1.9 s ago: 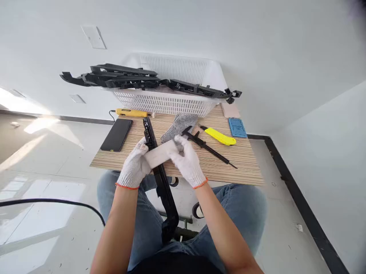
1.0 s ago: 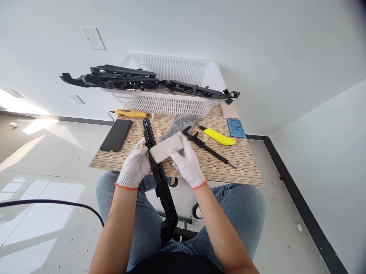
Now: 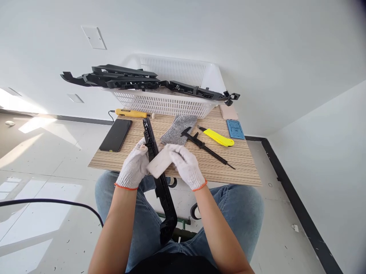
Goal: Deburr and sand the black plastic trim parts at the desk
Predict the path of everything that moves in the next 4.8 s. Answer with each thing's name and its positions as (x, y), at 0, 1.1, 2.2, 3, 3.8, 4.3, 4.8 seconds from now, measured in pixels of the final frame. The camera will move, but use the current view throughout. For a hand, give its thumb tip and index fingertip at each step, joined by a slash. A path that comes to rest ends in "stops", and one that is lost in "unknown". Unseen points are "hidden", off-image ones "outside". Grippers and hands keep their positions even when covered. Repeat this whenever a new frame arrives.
white and grey sanding sponge: (161, 162) (158, 161) (161, 157) (164, 154) (163, 158) (167, 149) (177, 145)
right hand: (169, 153)/(165, 146) (168, 151)/(167, 140) (166, 152)/(167, 143) (169, 149)/(169, 142) (171, 148)/(171, 142) (179, 146)/(172, 138) (178, 149)/(179, 148)

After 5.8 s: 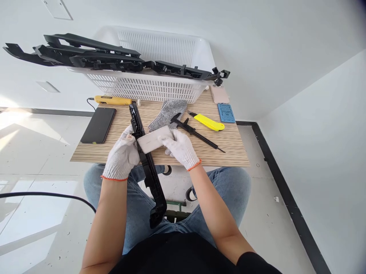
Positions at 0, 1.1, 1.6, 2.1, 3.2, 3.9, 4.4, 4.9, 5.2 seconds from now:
long black plastic trim part: (148, 164) (147, 155) (148, 148) (143, 145) (141, 143) stops
white and grey sanding sponge: (155, 139) (160, 124) (164, 125) (154, 150) (154, 151) (151, 147) (152, 150) (154, 143) (150, 147)
left hand: (138, 133)/(140, 124) (140, 131)/(142, 127) (148, 142)/(146, 125) (143, 139)/(139, 124) (142, 137)/(137, 122) stops
right hand: (154, 138)/(159, 139) (140, 159)/(158, 122) (148, 144)/(161, 120) (159, 143)/(163, 147) (154, 145)/(156, 131) (150, 148)/(152, 125) (148, 148)/(152, 129) (149, 141)/(154, 127) (149, 142)/(153, 128)

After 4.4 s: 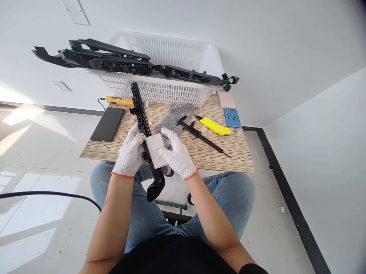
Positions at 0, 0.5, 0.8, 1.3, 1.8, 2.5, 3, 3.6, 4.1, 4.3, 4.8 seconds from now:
white and grey sanding sponge: (157, 151) (160, 144) (155, 147) (157, 148) (163, 144) (162, 142) (163, 136) (156, 143) (171, 139) (168, 137) (167, 135)
right hand: (154, 149)/(158, 130) (156, 142)/(160, 128) (155, 142)/(160, 129) (155, 144)/(159, 130) (158, 143)/(162, 132) (158, 139)/(162, 129) (158, 134)/(161, 127) (156, 136)/(160, 127) (174, 137)/(170, 132) (170, 138)/(168, 135) (159, 141)/(162, 137)

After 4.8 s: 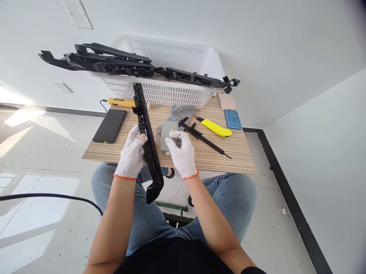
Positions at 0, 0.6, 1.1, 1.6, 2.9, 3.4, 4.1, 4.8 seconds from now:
white and grey sanding sponge: (169, 136) (158, 146) (157, 150) (171, 142) (161, 150) (160, 150) (163, 147) (159, 151)
left hand: (149, 136)/(143, 123) (150, 136)/(143, 122) (150, 137)/(143, 123) (150, 137)/(143, 122) (149, 137)/(144, 124) (151, 142)/(148, 130) stops
right hand: (161, 142)/(164, 139) (157, 146)/(161, 143) (157, 148)/(163, 145) (167, 147)/(171, 146) (160, 154)/(165, 153) stops

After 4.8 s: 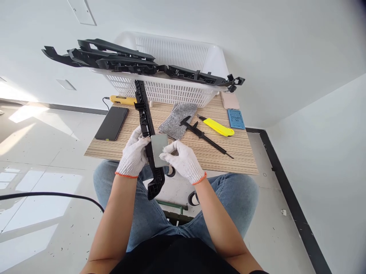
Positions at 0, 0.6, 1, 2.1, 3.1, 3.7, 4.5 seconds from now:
long black plastic trim part: (149, 140) (151, 140) (152, 148) (148, 133) (152, 131) stops
white and grey sanding sponge: (160, 150) (164, 146) (165, 147) (161, 149) (167, 140) (163, 146) (160, 149)
left hand: (153, 140)/(148, 128) (156, 140)/(149, 133) (154, 145)/(150, 138) (152, 136)/(145, 134) (155, 142)/(154, 125) stops

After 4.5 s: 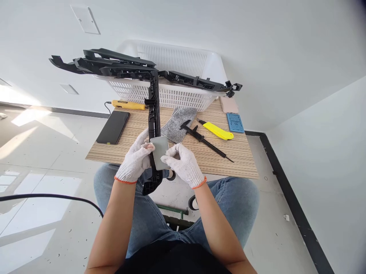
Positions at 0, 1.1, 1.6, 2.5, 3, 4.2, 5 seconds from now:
white and grey sanding sponge: (161, 153) (164, 149) (167, 147) (163, 150) (168, 138) (164, 151) (163, 154)
right hand: (162, 155)/(169, 156) (163, 153)/(171, 156) (163, 154)/(172, 157) (163, 152)/(171, 156) (160, 157)/(166, 134) (162, 148)/(168, 155) (162, 150)/(167, 156)

